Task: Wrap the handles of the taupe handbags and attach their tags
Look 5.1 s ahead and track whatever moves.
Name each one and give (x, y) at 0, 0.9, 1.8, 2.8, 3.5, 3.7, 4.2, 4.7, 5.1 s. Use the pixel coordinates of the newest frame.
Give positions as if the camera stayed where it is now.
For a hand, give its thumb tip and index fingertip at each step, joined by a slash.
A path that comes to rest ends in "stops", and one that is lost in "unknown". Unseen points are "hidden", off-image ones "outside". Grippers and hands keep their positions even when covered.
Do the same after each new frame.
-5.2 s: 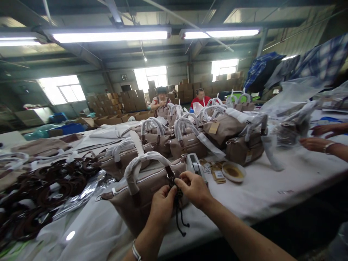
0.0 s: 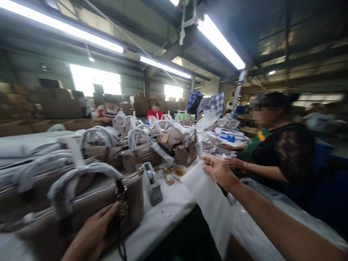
white protective wrapping sheet: (209, 203) (130, 225) (114, 236) (123, 235) (127, 241) (125, 244) (119, 253) (119, 252) (121, 249)
left hand: (123, 206)/(125, 205) (122, 202)/(123, 210) (99, 216)/(97, 209) (122, 205)/(127, 210) (123, 209)/(126, 212) (121, 210)/(126, 213) (121, 207)/(125, 213) stops
right hand: (204, 165)/(202, 158) (138, 191)/(139, 194) (117, 205)/(121, 197) (117, 203)/(121, 201) (123, 210)/(125, 213) (124, 212)/(120, 213) (141, 199)/(135, 194) (153, 183)/(155, 187) (157, 192)/(157, 197)

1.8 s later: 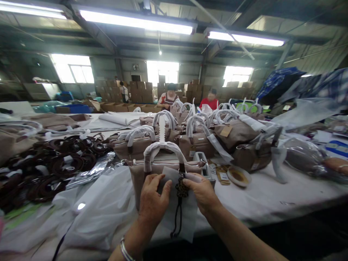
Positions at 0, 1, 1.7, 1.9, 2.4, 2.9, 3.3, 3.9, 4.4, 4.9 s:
white protective wrapping sheet: (179, 204) (186, 208) (189, 215) (187, 217) (182, 220) (181, 218) (183, 217) (182, 216) (180, 220) (180, 222)
left hand: (170, 182)/(167, 176) (186, 183)/(188, 188) (186, 186)/(187, 189) (184, 186)/(187, 190) (184, 183)/(185, 189) (186, 184)/(185, 187) (186, 184)/(186, 189) (185, 184)/(186, 190) (185, 185)/(186, 187) (185, 189)/(186, 188)
right hand: (182, 180)/(183, 175) (183, 179)/(184, 178) (186, 187)/(187, 190) (187, 190)/(183, 188) (203, 186)/(196, 178) (209, 174)/(210, 178) (214, 185)/(213, 190) (205, 195)/(206, 202) (182, 182)/(183, 186) (177, 178)/(187, 185)

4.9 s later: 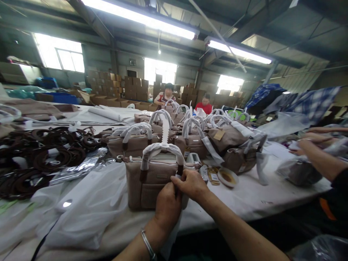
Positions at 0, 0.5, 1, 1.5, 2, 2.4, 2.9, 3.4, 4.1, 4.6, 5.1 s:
white protective wrapping sheet: (175, 219) (173, 218) (170, 218) (171, 218) (174, 213) (174, 213) (175, 210) (171, 208) (170, 207) (172, 206) (175, 197)
left hand: (182, 187)/(182, 187) (180, 184)/(182, 186) (180, 183)/(180, 187) (181, 181)/(180, 184) (177, 207)/(178, 209) (178, 208)/(178, 209) (175, 217)/(180, 215) (170, 216)/(172, 218) (171, 214)/(172, 216) (170, 215)/(172, 220) (165, 219)/(171, 224)
right hand: (174, 177)/(183, 183) (181, 180)/(182, 185) (184, 184)/(186, 191) unknown

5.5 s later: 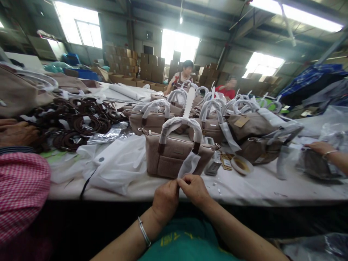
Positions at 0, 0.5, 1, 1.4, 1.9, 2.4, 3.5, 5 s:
taupe handbag with wrapped handles: (177, 156) (177, 156) (177, 156) (177, 156) (177, 156) (176, 157) (178, 145) (178, 145)
white protective wrapping sheet: (186, 170) (188, 171) (186, 174) (186, 178) (188, 180) (197, 166) stops
brown hang tag with barcode: hidden hidden hidden hidden hidden hidden (220, 151) (203, 166)
left hand: (176, 186)/(178, 188) (176, 188)/(181, 187) (179, 184)/(183, 187) (181, 183)/(183, 187) (183, 179)/(183, 185) (147, 140)/(145, 139) unknown
right hand: (179, 179)/(181, 188) (181, 177)/(184, 187) (181, 181)/(180, 185) (189, 183)/(189, 185) (185, 184)/(183, 182) (194, 177)/(190, 178) (225, 148)/(222, 148) (209, 150)/(203, 154)

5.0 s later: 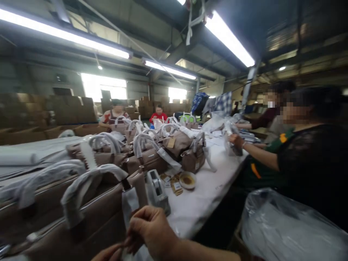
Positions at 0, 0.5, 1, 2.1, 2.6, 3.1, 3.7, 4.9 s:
taupe handbag with wrapped handles: (92, 228) (92, 228) (92, 228) (103, 235) (101, 239) (104, 239) stops
brown hang tag with barcode: (127, 251) hidden hidden (81, 234) (74, 259) outside outside outside

